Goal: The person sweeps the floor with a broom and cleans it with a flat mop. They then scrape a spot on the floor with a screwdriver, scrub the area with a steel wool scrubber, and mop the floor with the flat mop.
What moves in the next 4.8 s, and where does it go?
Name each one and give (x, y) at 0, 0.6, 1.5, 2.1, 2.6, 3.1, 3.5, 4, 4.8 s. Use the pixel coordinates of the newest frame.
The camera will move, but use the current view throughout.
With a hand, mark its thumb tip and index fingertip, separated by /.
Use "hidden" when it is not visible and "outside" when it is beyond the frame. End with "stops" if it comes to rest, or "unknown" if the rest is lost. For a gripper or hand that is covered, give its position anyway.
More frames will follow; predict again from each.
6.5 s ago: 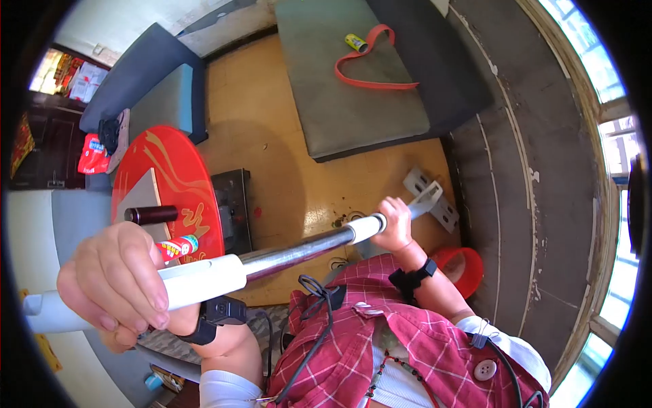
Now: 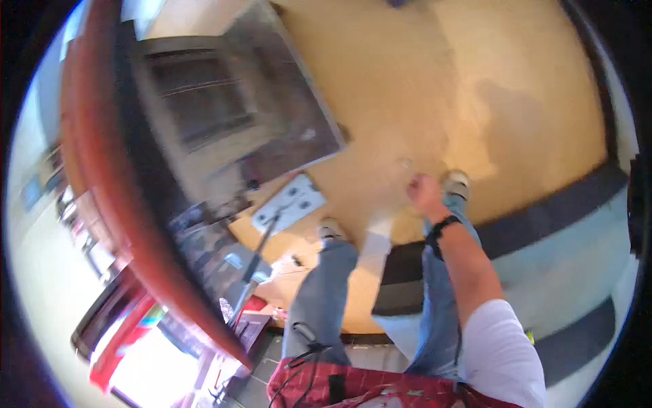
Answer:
flat mop with metal pole: (251, 273) outside outside outside outside outside outside outside outside
blue-handled screwdriver: hidden hidden hidden (191, 338) (191, 338) (191, 338) (197, 326) (193, 370) (267, 383)
right hand: (414, 188)/(415, 186) (470, 230)/(469, 224) (251, 394)/(241, 387) (240, 402)/(240, 399) outside/(243, 407) (183, 342)/(183, 340) (189, 324)/(190, 321) (184, 367)/(183, 364) (270, 400)/(279, 397)

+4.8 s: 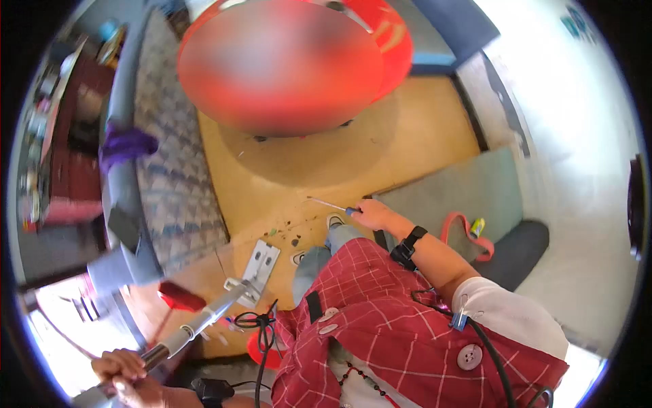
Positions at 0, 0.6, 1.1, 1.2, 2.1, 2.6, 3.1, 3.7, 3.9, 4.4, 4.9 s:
flat mop with metal pole: (183, 337) (360, 168) (383, 132) (376, 130) (373, 123) stops
blue-handled screwdriver: (337, 207) (403, 184) (385, 156) (377, 156) stops
left hand: (114, 376)/(121, 372) (350, 130)/(345, 128) (384, 123)/(381, 117) (378, 123)/(374, 117) (377, 129)/(373, 123) stops
right hand: (351, 217)/(357, 215) (408, 192)/(406, 197) (387, 160)/(386, 163) (380, 160)/(379, 163) (375, 159)/(375, 161) (375, 158)/(374, 161) stops

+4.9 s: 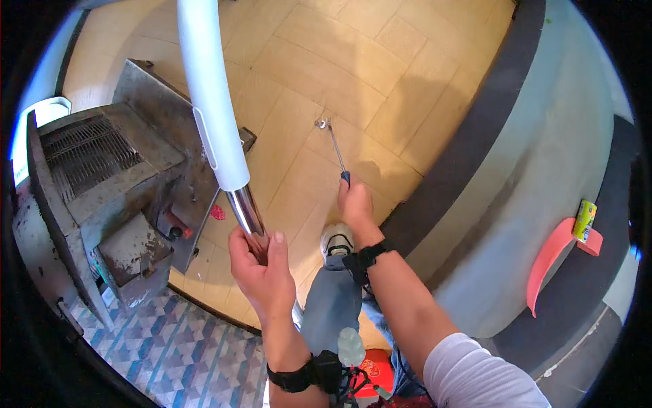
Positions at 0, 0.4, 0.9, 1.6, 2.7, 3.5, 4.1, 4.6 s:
blue-handled screwdriver: (340, 161) (343, 161) (346, 159) (346, 160) (339, 154) (331, 141) (335, 154) (334, 130)
small sticky scrap of debris: (322, 124) (323, 124) (323, 124) (324, 125) (321, 124) (316, 119) (320, 123) (315, 92)
right hand: (343, 176)/(347, 179) (346, 177)/(351, 180) (349, 179)/(355, 179) (351, 179)/(356, 178) (344, 174)/(349, 171) (338, 160)/(344, 159) (342, 174)/(348, 172) (343, 155)/(349, 153)

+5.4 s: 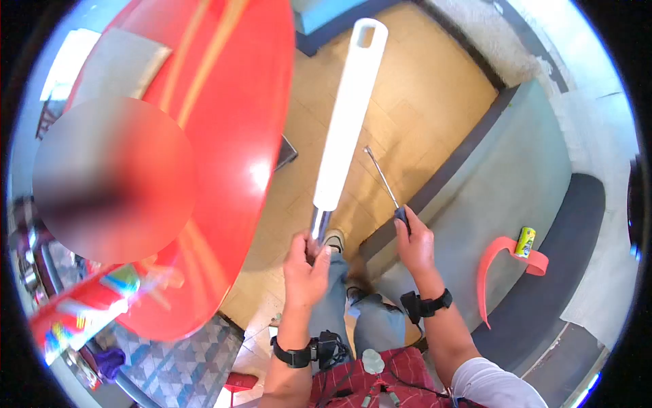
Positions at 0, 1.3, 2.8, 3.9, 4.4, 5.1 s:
flat mop with metal pole: (318, 233) hidden outside outside outside outside
blue-handled screwdriver: (390, 194) outside outside outside (152, 400) (156, 388)
small sticky scrap of debris: (368, 150) outside outside outside (152, 403) (156, 391)
right hand: (400, 222)/(406, 210) outside outside outside unknown

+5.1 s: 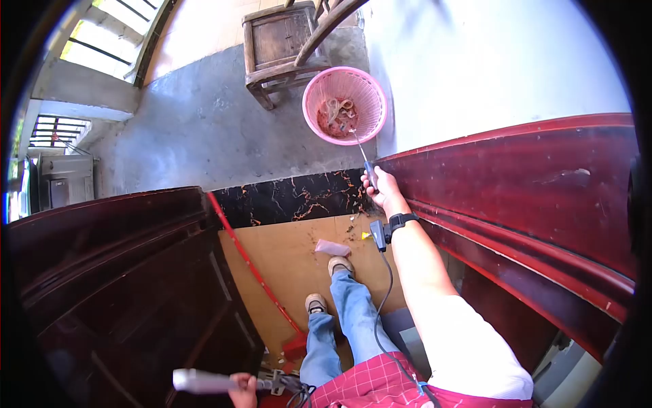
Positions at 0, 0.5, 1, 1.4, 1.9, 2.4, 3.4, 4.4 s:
flat mop with metal pole: (263, 385) (266, 299) (285, 258) stops
blue-handled screwdriver: (365, 160) (361, 166) (364, 164) (366, 170) (380, 200) (374, 234) (354, 316) (486, 347)
small sticky scrap of debris: (352, 132) (337, 130) (346, 118) (340, 119) (331, 81) hidden hidden hidden
steel wool scrubber: (565, 340) (565, 340) (565, 340) (565, 340) (565, 340) (565, 340) (565, 340) (523, 396)
left hand: (253, 379)/(249, 380) (256, 269)/(254, 272) (330, 151)/(339, 158) (343, 123)/(345, 130) (349, 92)/(337, 100) (341, 73)/(340, 75) (359, 274)/(363, 293) (460, 367)/(453, 366)
right hand: (377, 167)/(367, 173) (372, 173)/(367, 180) (375, 199)/(382, 191) (372, 210)/(387, 192) (387, 238)/(397, 225) (385, 268)/(394, 254) (404, 397)/(420, 372) (525, 400)/(528, 396)

